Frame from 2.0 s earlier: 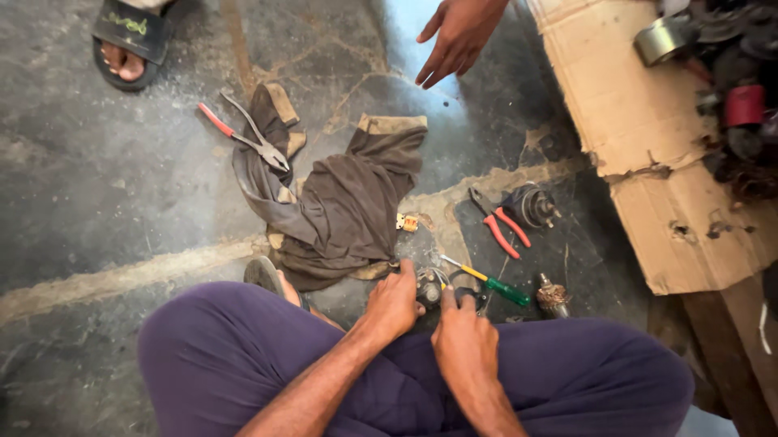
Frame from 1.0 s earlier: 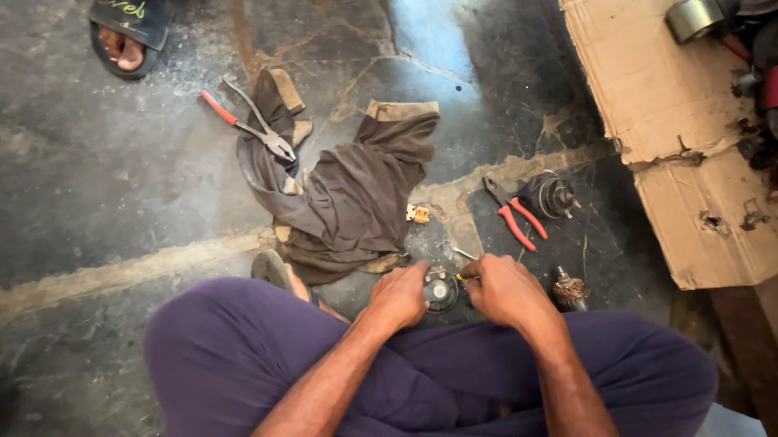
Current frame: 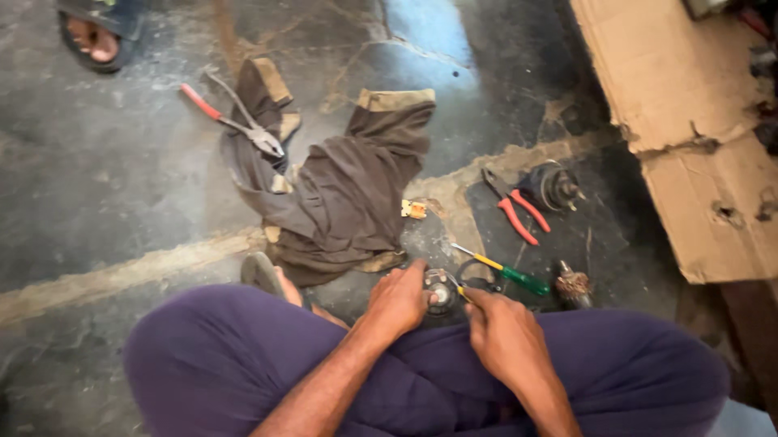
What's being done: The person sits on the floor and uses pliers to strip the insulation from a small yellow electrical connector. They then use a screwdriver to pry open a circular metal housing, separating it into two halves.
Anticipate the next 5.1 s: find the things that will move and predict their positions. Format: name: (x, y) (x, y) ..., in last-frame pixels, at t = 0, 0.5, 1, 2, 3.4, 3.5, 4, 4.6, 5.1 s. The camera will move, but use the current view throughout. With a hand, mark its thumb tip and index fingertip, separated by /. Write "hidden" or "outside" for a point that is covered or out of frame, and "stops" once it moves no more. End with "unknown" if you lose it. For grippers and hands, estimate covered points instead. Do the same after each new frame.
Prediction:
round dark metal motor housing: (436, 293) (432, 294) (440, 288) (434, 296) (434, 296) (435, 297) (437, 299) (417, 292) (428, 266)
small yellow-shafted screwdriver: (463, 293) (452, 285) (472, 291) (447, 282) (454, 285) (454, 287) (450, 282) (466, 265) (471, 262)
left hand: (434, 296)/(423, 265) (430, 294)/(428, 264) (434, 297)/(425, 262) (429, 297)/(425, 274) (432, 301)/(425, 278) (433, 302)/(427, 276) (426, 299)/(425, 280) (409, 306)/(398, 268) (421, 287)/(407, 250)
right hand: (472, 306)/(468, 291) (457, 304)/(455, 289) (481, 308)/(478, 289) (450, 317)/(452, 288) (466, 312)/(462, 299) (461, 314)/(460, 299) (454, 316)/(455, 287) (475, 293)/(468, 273) (476, 281)/(473, 256)

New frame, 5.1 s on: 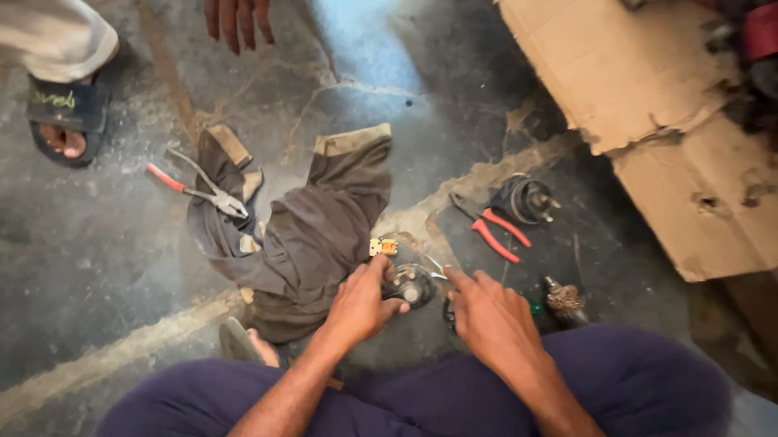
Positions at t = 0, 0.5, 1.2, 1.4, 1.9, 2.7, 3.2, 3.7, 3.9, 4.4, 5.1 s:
round dark metal motor housing: (410, 286) (411, 285) (409, 287) (408, 287) (413, 297) (418, 312) (418, 315) (411, 307) (412, 307) (413, 312) (411, 306)
small yellow-shafted screwdriver: (446, 278) (435, 281) (430, 283) (430, 287) (449, 302) (446, 314) (444, 321) (444, 325) (445, 320) (444, 312) (438, 311)
left hand: (405, 309)/(386, 273) (407, 306)/(389, 270) (409, 304)/(390, 268) (411, 306)/(389, 274) (413, 320)/(397, 280) (414, 323)/(410, 281) (413, 325)/(405, 282) (406, 322)/(401, 278) (408, 321)/(405, 277) (408, 322)/(410, 282) (402, 320)/(402, 281)
right hand: (453, 297)/(448, 271) (449, 305)/(442, 282) (447, 329)/(437, 281) (443, 332)/(438, 289) (458, 323)/(452, 300) (457, 336)/(451, 317) (453, 362)/(453, 322) (450, 351)/(449, 324) (452, 343)/(449, 319) (454, 331)/(447, 312) (436, 366)/(445, 314)

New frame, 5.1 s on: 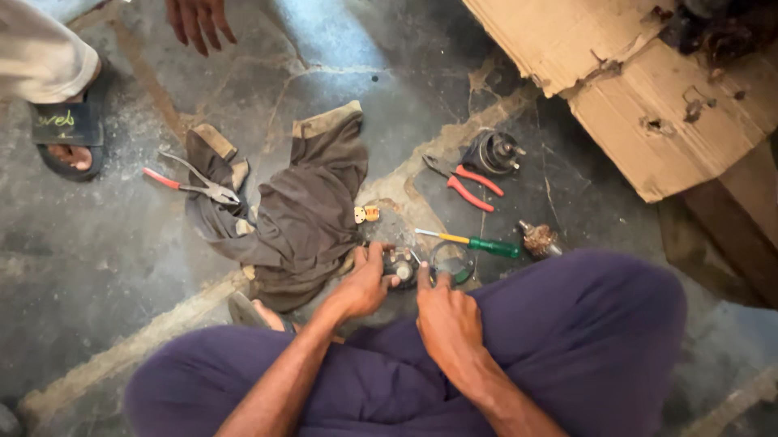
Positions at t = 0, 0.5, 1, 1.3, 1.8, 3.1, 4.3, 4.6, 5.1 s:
right hand: (427, 312)/(427, 266) (432, 299)/(429, 282) (430, 287)/(427, 273) (432, 286)/(428, 271) (427, 294)/(426, 265) (433, 287)/(427, 270) (437, 295)/(430, 266) (432, 300)/(432, 267) (437, 284)/(427, 273)

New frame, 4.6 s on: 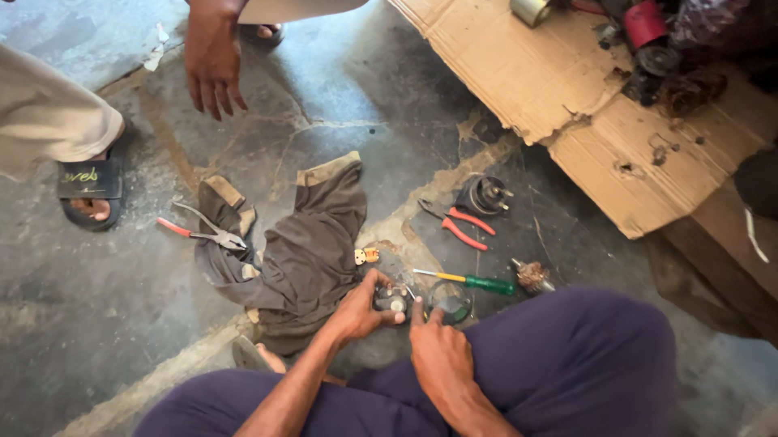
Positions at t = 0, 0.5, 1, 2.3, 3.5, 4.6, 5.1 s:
round dark metal motor housing: (393, 302) (393, 312) (392, 311) (397, 314) (405, 315) (402, 310) (405, 307)
left hand: (401, 321)/(385, 289) (397, 326)/(385, 295) (401, 323)/(387, 292) (408, 330)/(380, 298) (406, 328)/(403, 297) (408, 321)/(377, 301) (408, 321)/(379, 302)
right hand: (424, 337)/(424, 304) (428, 321)/(419, 310) (422, 347)/(423, 306) (424, 322)/(419, 309) (414, 327)/(412, 287) (427, 301)/(419, 289) (429, 318)/(419, 295)

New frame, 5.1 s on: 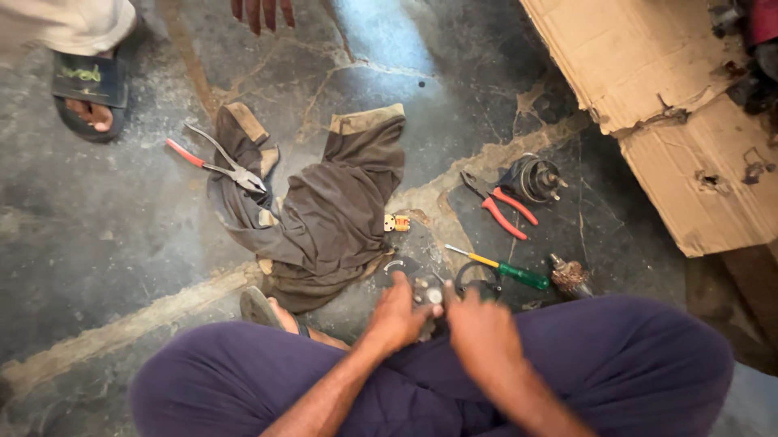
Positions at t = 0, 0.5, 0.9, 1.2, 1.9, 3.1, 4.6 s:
right hand: (458, 314)/(449, 287) (460, 305)/(452, 291) (456, 298)/(454, 295) (459, 298)/(455, 290) (455, 307)/(449, 280) (467, 306)/(454, 284) (473, 320)/(464, 286)

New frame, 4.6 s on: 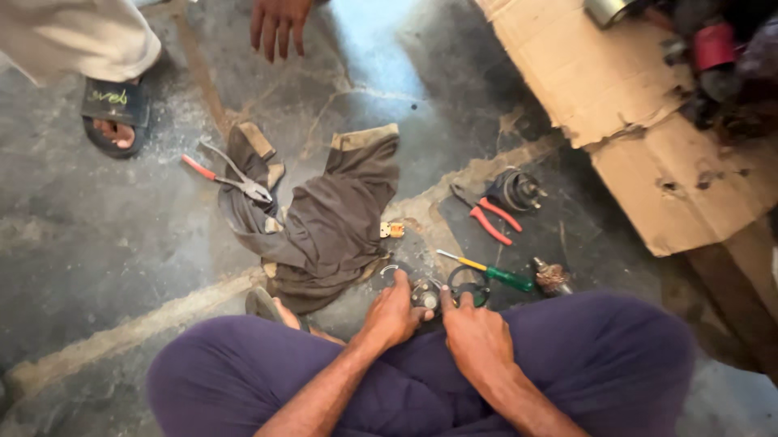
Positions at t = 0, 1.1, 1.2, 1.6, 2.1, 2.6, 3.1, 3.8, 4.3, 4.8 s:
right hand: (456, 321)/(448, 290) (453, 297)/(446, 287) (454, 304)/(450, 289) (450, 300)/(446, 283) (451, 295)/(445, 283) (450, 299)/(445, 289) (443, 317)/(443, 287) (449, 295)/(443, 286) (446, 323)/(441, 288) (453, 302)/(447, 289)

